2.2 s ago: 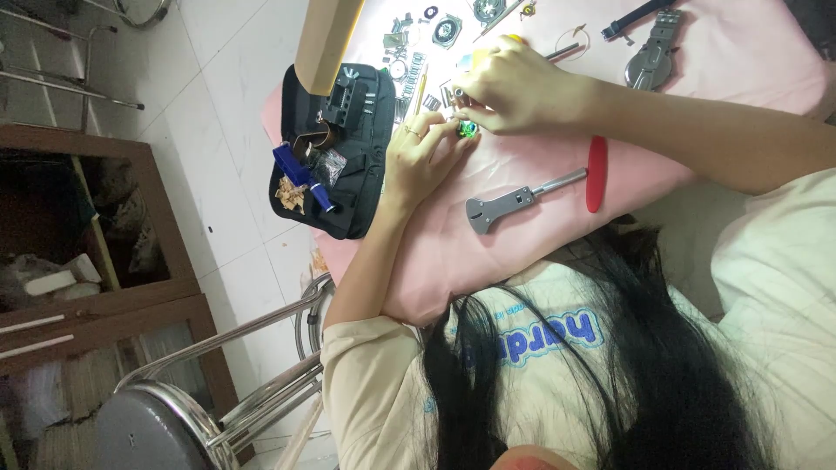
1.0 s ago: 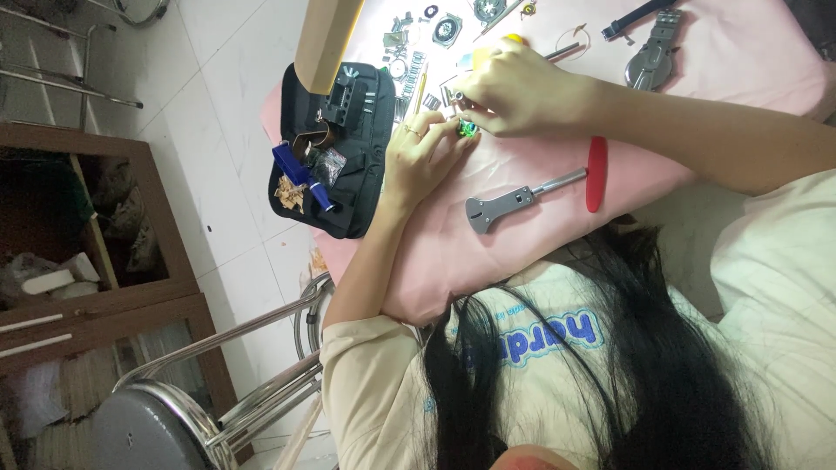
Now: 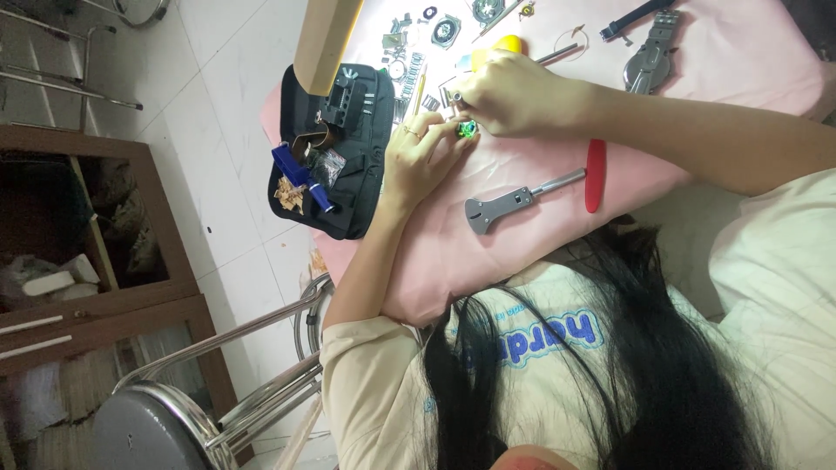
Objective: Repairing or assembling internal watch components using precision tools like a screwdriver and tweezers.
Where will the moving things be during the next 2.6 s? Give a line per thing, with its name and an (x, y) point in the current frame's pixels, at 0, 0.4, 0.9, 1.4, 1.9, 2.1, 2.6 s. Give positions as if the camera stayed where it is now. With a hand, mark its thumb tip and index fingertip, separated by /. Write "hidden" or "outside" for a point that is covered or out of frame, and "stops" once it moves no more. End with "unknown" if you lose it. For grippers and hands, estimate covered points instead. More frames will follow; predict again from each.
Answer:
right hand: (473, 106)/(481, 103) (457, 106)/(490, 99) (471, 105)/(482, 105) (483, 106)/(486, 108) (452, 113)/(490, 104) (456, 108)/(489, 99) (475, 105)/(486, 105)

